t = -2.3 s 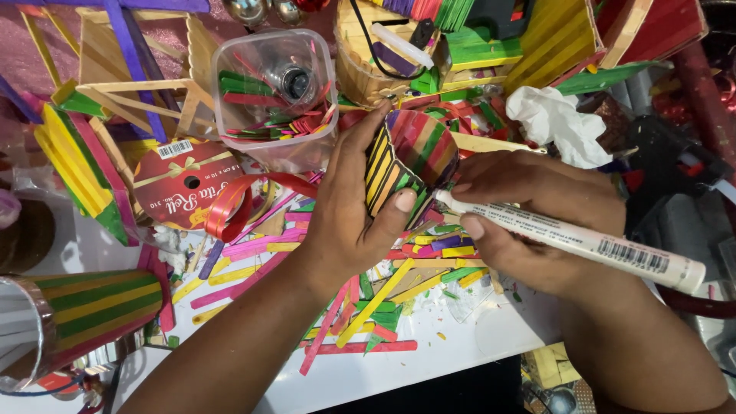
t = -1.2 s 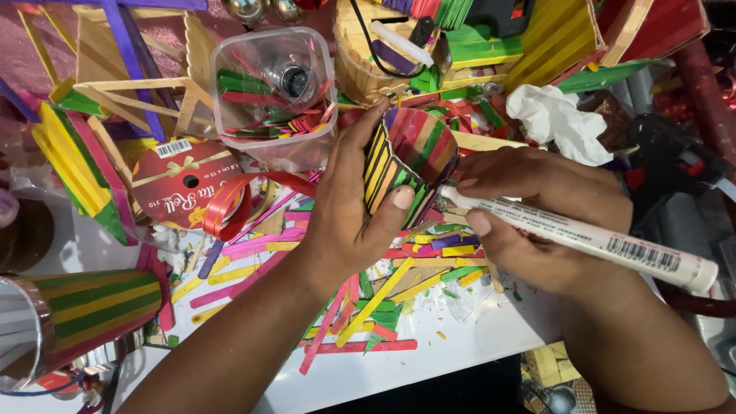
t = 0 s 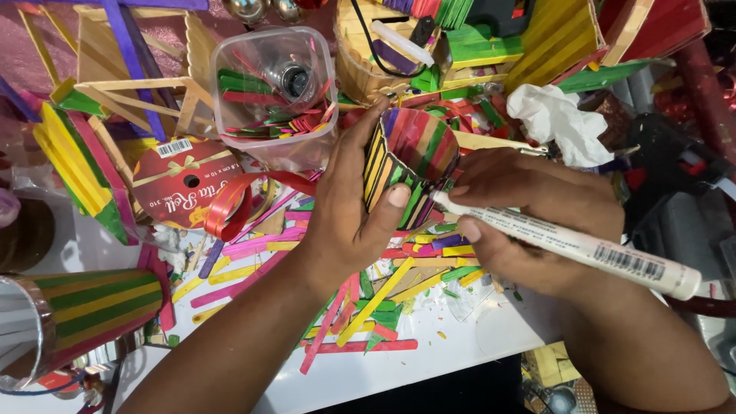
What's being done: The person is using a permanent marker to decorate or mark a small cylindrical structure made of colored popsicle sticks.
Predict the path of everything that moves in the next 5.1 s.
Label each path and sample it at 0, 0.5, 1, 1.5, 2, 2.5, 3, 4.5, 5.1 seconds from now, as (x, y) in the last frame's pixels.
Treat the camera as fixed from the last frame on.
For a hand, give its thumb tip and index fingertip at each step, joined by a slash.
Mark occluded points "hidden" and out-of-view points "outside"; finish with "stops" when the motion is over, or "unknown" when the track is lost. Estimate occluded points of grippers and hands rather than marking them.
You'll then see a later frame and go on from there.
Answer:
striped popsicle stick cup: (409, 163) (410, 164) (411, 163) (411, 164) (415, 176) (416, 177) (415, 173) (401, 174) (401, 176)
white permanent marker: (566, 241) (564, 242) (569, 242) (582, 240) (608, 208) (620, 178) (630, 164) (544, 206) (543, 205)
left hand: (399, 183)/(379, 107) (402, 187)/(379, 107) (401, 185)/(379, 107) (402, 188)/(377, 105) (376, 185)/(395, 136) (359, 160)/(393, 132) (357, 154)/(389, 127) (380, 178)/(390, 136) (383, 176)/(393, 135)
right hand: (460, 226)/(459, 199) (461, 224)/(458, 198) (463, 221)/(463, 200) (471, 218)/(464, 193) (530, 209)/(513, 184) (581, 179)/(554, 156) (591, 157)/(566, 139) (472, 211)/(460, 186) (478, 211)/(465, 184)

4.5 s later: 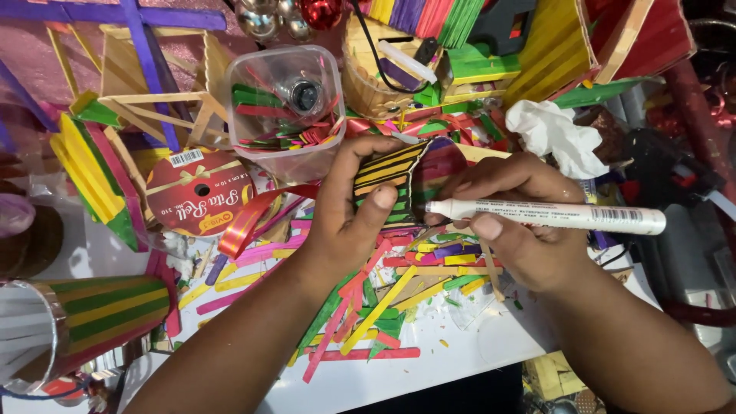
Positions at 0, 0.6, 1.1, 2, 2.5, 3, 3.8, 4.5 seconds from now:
white permanent marker: (544, 215) (543, 214) (531, 223) (532, 227) (531, 232) (533, 229) stops
right hand: (475, 219)/(464, 195) (481, 219)/(468, 193) (469, 227)/(460, 201) (466, 230)/(459, 205) (461, 233)/(458, 209) (465, 232)/(458, 207) (466, 230)/(459, 203) (468, 235)/(460, 211)

